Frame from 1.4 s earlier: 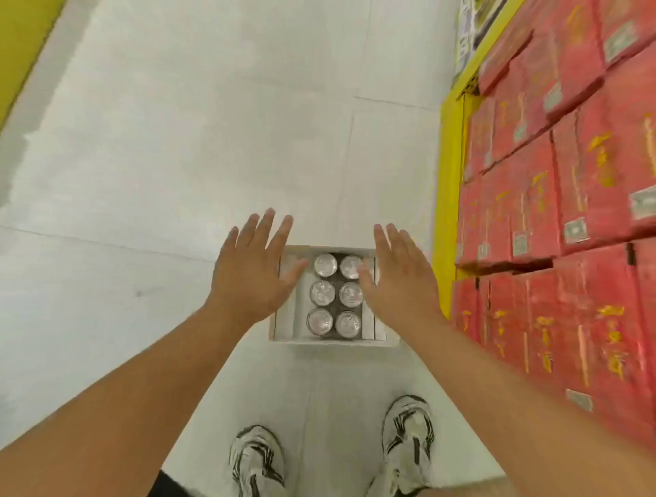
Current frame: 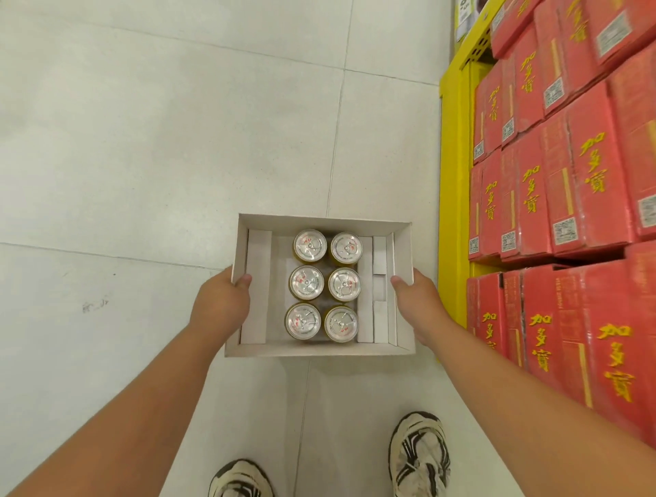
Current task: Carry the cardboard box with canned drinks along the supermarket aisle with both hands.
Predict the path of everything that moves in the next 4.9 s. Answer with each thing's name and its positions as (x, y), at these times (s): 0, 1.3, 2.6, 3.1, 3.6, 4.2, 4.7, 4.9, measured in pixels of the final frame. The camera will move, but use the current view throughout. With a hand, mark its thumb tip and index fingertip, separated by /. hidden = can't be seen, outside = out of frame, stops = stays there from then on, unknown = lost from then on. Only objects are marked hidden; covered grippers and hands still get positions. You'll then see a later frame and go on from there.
white open cardboard box: (322, 286) hidden hidden outside outside outside outside outside

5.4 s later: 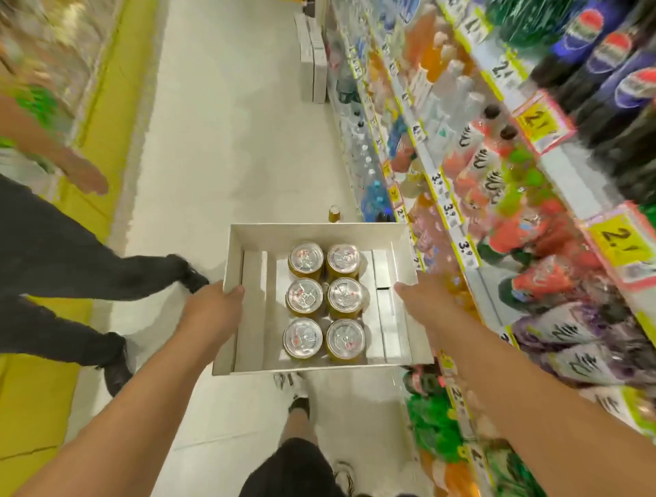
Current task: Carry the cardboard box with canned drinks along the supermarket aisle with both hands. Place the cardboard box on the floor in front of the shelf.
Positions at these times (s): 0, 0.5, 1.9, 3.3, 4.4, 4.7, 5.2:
white open cardboard box: (322, 297) (297, 164) (306, 38) (317, 171) stops
gold Red Bull can: (305, 260) (305, 260) (305, 260) (305, 260) (305, 260) (331, 174) (332, 178)
gold Red Bull can: (342, 260) (342, 260) (342, 260) (342, 260) (342, 260) (332, 183) (333, 186)
left hand: (236, 282)/(232, 289) (234, 142)/(238, 154) (293, 10)/(292, 20) (319, 153)/(317, 157) (328, 159)/(334, 155) (326, 177)/(334, 171) (326, 182)/(334, 178)
right hand: (400, 285)/(400, 283) (355, 157)/(356, 160) (334, 51)/(340, 55) (323, 185)/(327, 188) (334, 175)/(341, 177) (329, 180)/(338, 186) (326, 183)/(335, 186)

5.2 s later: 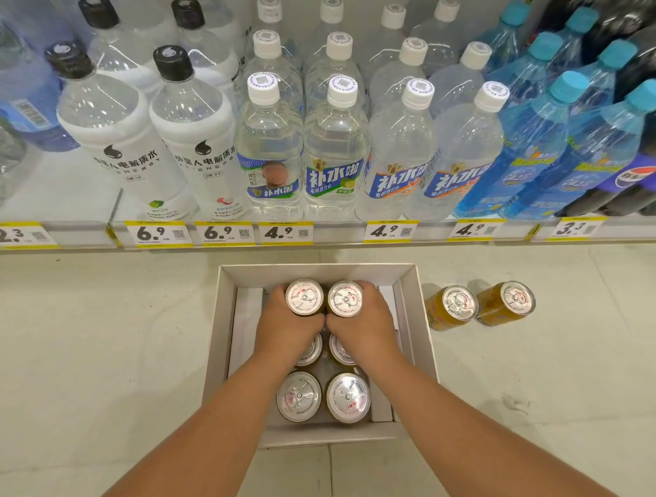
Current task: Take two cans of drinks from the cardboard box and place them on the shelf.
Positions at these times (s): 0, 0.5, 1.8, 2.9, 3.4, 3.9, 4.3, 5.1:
gold Red Bull can: (304, 298) (285, 271) hidden hidden hidden hidden hidden hidden
gold Red Bull can: (344, 300) (360, 263) hidden hidden hidden hidden hidden hidden
left hand: (326, 322)/(301, 292) (319, 292)/(287, 260) unknown
right hand: (327, 324)/(343, 291) (330, 278)/(355, 251) unknown

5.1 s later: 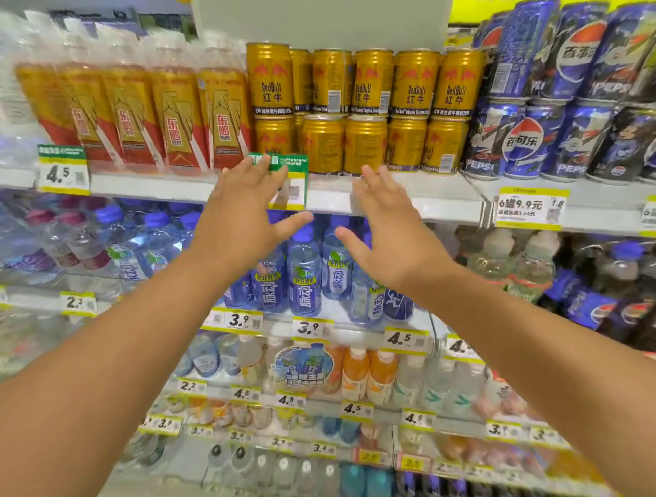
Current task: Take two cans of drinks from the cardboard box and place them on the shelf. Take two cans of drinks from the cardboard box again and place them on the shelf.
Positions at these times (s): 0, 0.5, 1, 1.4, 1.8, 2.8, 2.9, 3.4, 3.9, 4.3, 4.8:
gold Red Bull can: hidden outside outside outside outside outside outside outside (272, 449) (341, 333) (432, 170)
gold Red Bull can: hidden outside outside outside outside outside outside outside (321, 455) (405, 357) (500, 209)
left hand: (311, 215)/(281, 172) (249, 394)/(243, 345) outside outside outside outside outside outside (287, 454)/(272, 418) (353, 331)/(336, 300) (453, 158)/(411, 152)
right hand: (338, 226)/(357, 175) (288, 395)/(301, 352) outside/(285, 480) outside outside outside outside outside (309, 467)/(324, 420) (388, 366)/(403, 326) (477, 209)/(477, 183)

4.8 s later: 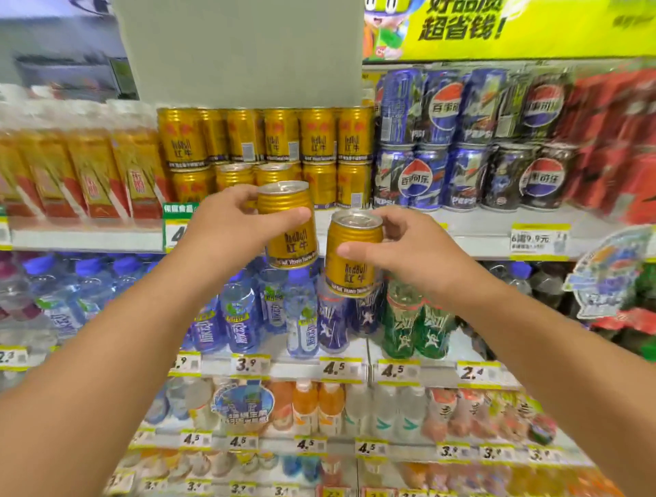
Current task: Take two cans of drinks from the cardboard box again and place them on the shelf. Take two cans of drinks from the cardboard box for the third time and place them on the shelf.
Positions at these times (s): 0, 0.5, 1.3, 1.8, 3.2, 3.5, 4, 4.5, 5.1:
gold Red Bull can: (287, 223) (310, 187) (321, 193) (321, 193) hidden hidden hidden hidden hidden
gold Red Bull can: (354, 251) (357, 183) (360, 193) (359, 192) hidden hidden hidden hidden hidden
left hand: (311, 210)/(289, 203) (334, 171)/(314, 174) (344, 186)/(300, 177) (337, 193)/(307, 203) outside/(135, 496) outside outside outside outside
right hand: (341, 251)/(351, 225) (341, 172)/(359, 161) (343, 187)/(366, 175) (351, 197)/(367, 203) outside/(195, 495) outside outside outside outside

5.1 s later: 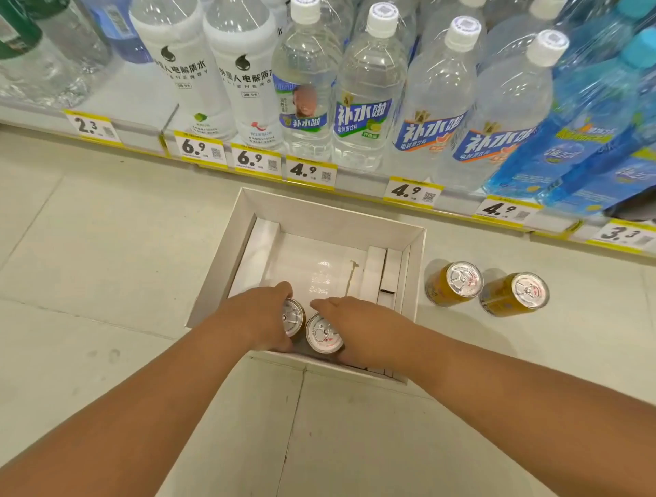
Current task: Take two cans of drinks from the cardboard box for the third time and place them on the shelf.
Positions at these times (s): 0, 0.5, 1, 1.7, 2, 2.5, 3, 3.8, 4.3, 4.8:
gold Red Bull can: (290, 319) (278, 265) hidden hidden hidden hidden hidden hidden hidden hidden
gold Red Bull can: (324, 333) (330, 278) hidden hidden hidden hidden hidden hidden hidden hidden
left hand: (291, 348)/(291, 298) (307, 293)/(272, 246) unknown
right hand: (337, 354)/(313, 304) (314, 311)/(336, 269) unknown

